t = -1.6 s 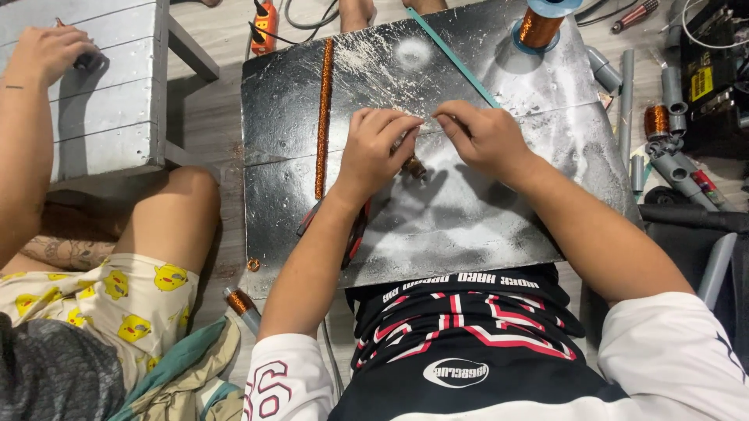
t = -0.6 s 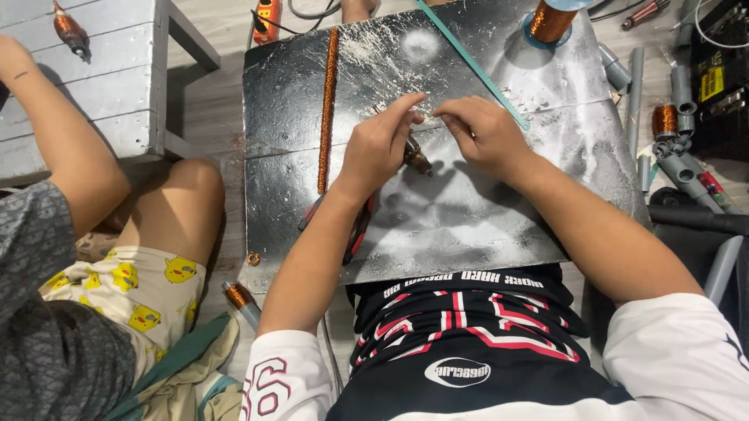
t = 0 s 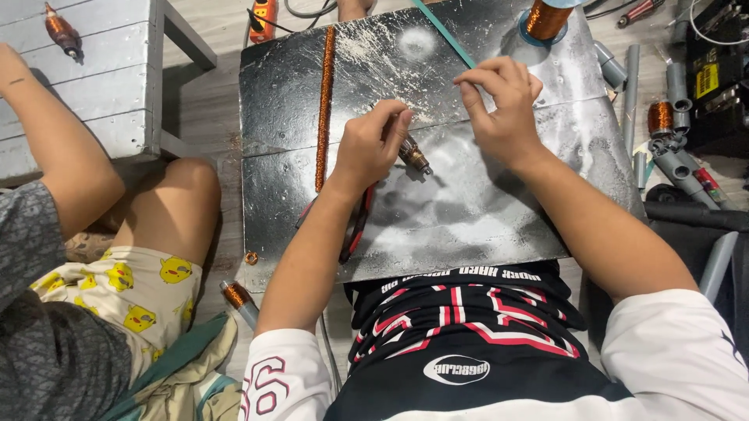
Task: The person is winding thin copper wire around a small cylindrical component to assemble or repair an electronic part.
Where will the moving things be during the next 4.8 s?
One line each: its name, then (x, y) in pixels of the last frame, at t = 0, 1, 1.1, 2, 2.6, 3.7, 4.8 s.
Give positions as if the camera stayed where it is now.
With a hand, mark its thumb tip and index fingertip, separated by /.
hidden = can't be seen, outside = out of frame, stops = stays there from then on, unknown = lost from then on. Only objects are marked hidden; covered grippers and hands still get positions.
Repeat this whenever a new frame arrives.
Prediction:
left hand: (410, 114)/(409, 114) (396, 103)/(400, 107) (398, 105)/(397, 103) (421, 120)/(421, 105) (422, 127)/(418, 121) (424, 135)/(422, 126) (395, 110)/(398, 85)
right hand: (461, 87)/(455, 84) (453, 106)/(442, 92) (460, 100)/(446, 95) (445, 107)/(442, 109) (432, 119)/(433, 113) (434, 130)/(435, 123) (453, 106)/(446, 85)

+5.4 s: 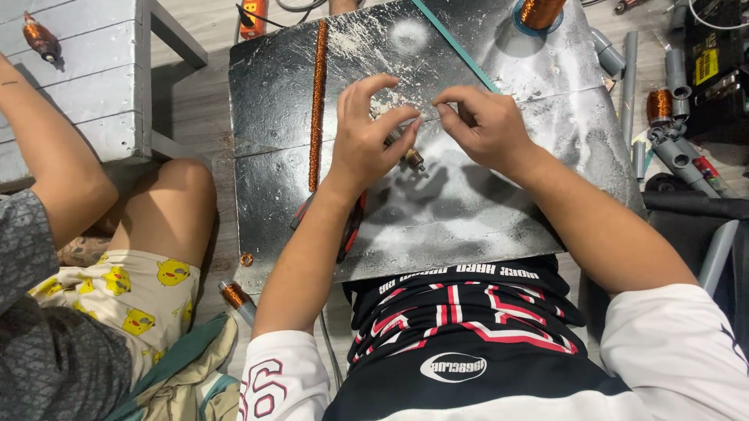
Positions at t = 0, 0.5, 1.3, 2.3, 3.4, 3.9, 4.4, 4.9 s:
left hand: (418, 121)/(412, 120) (411, 121)/(410, 115) (418, 121)/(419, 116) (360, 84)/(367, 69) (383, 93)/(398, 81) (403, 106)/(399, 109) (409, 109)/(408, 112) (409, 119)/(417, 111)
right hand: (442, 109)/(438, 103) (442, 110)/(441, 105) (430, 122)/(427, 118) (447, 112)/(441, 106) (459, 92)/(453, 89) (459, 94)/(452, 89) (467, 86)/(460, 81) (436, 114)/(437, 106)

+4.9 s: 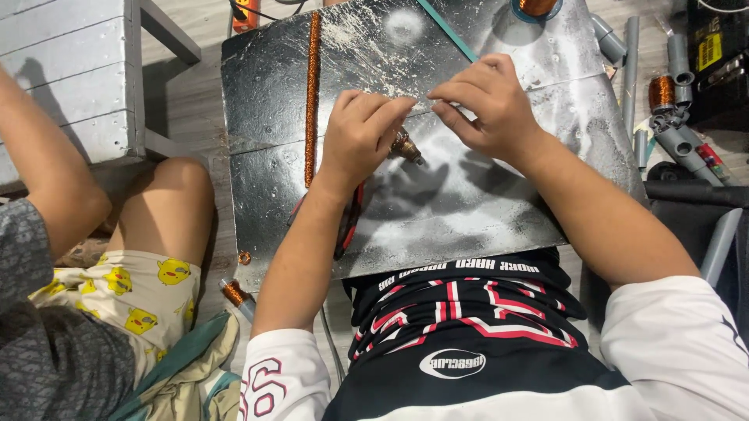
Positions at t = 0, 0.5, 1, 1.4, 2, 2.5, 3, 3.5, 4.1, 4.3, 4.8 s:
left hand: (404, 111)/(412, 103) (412, 122)/(421, 111) (404, 109)/(405, 98) (424, 120)/(430, 119) (399, 100)/(406, 94) (408, 112)/(410, 108) (412, 112)/(412, 106) (421, 126)/(421, 128) (408, 110)/(411, 122) (403, 104)/(407, 117) (407, 108)/(412, 111)
right hand: (432, 105)/(433, 97) (432, 112)/(429, 116) (438, 105)/(441, 103) (431, 109)/(429, 111) (427, 118)/(421, 120) (440, 96)/(437, 92) (431, 112)/(426, 106) (425, 114)/(422, 112) (432, 99)/(452, 79) (425, 106)/(455, 82) (433, 94)/(438, 77)

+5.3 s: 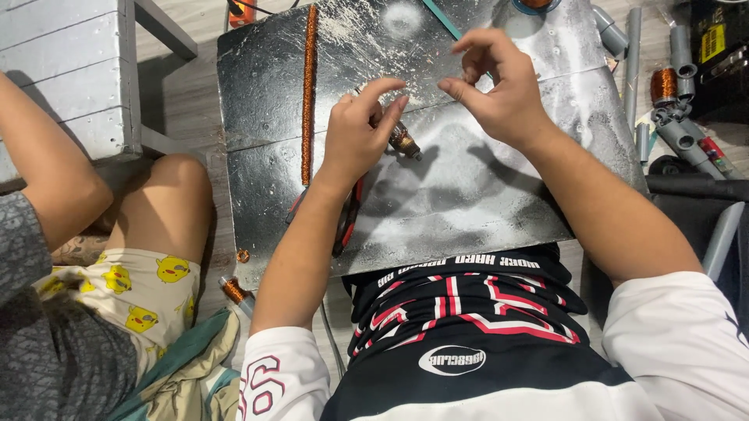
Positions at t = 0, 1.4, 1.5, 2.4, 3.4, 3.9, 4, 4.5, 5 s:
left hand: (406, 104)/(404, 88) (395, 119)/(397, 116) (395, 119)/(397, 116) (393, 116)/(394, 112) (408, 113)/(408, 110) (411, 102)/(416, 99) (405, 100)/(413, 96) (412, 115)/(419, 103) (415, 121)/(419, 119)
right hand: (443, 85)/(456, 51) (432, 100)/(435, 85) (433, 100)/(441, 91) (432, 111)/(424, 103) (431, 117)/(426, 101) (425, 110)/(424, 120) (429, 102)/(429, 113) (436, 93)/(431, 93) (429, 109)/(422, 103)

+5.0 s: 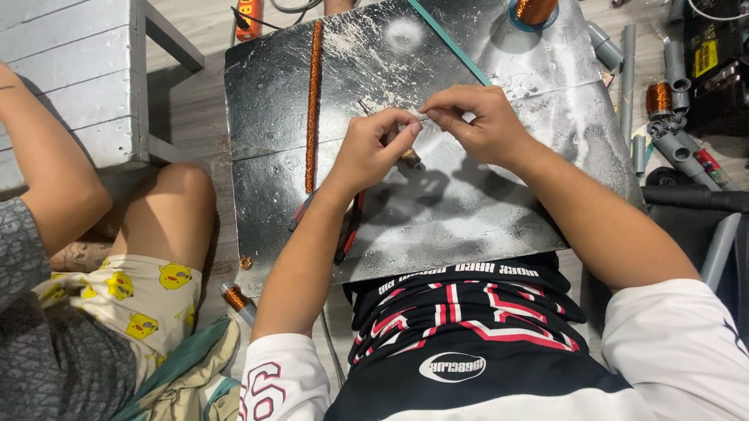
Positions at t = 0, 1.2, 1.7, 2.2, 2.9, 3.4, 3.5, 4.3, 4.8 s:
left hand: (416, 130)/(419, 128) (397, 111)/(406, 93) (403, 114)/(400, 111) (397, 113)/(393, 112) (405, 118)/(399, 113) (407, 118)/(400, 113) (408, 120)/(402, 113) (402, 113)/(402, 113) (364, 98)/(364, 96)
right hand: (429, 118)/(423, 113) (436, 121)/(440, 115) (439, 115)/(454, 110) (440, 108)/(449, 85) (443, 105)/(436, 89) (446, 106)/(437, 90) (446, 107)/(436, 91) (421, 144)/(410, 139) (451, 94)/(445, 89)

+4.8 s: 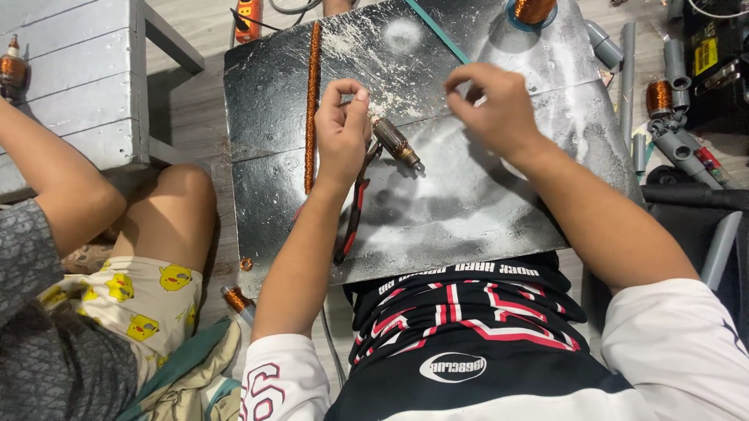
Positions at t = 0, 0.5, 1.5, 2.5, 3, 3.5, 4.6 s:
long stick wrapped in copper wire: (311, 106) (311, 106) (337, 98) (321, 73) (283, 84) (298, 83) (366, 86)
left hand: (364, 97)/(364, 95) (402, 112)/(404, 116) (367, 95)/(372, 100) (318, 98)/(318, 94) (276, 75)/(281, 67) (295, 72)/(293, 67) (372, 92)/(371, 85)
right hand: (451, 93)/(445, 88) outside outside outside/(694, 3) outside unknown

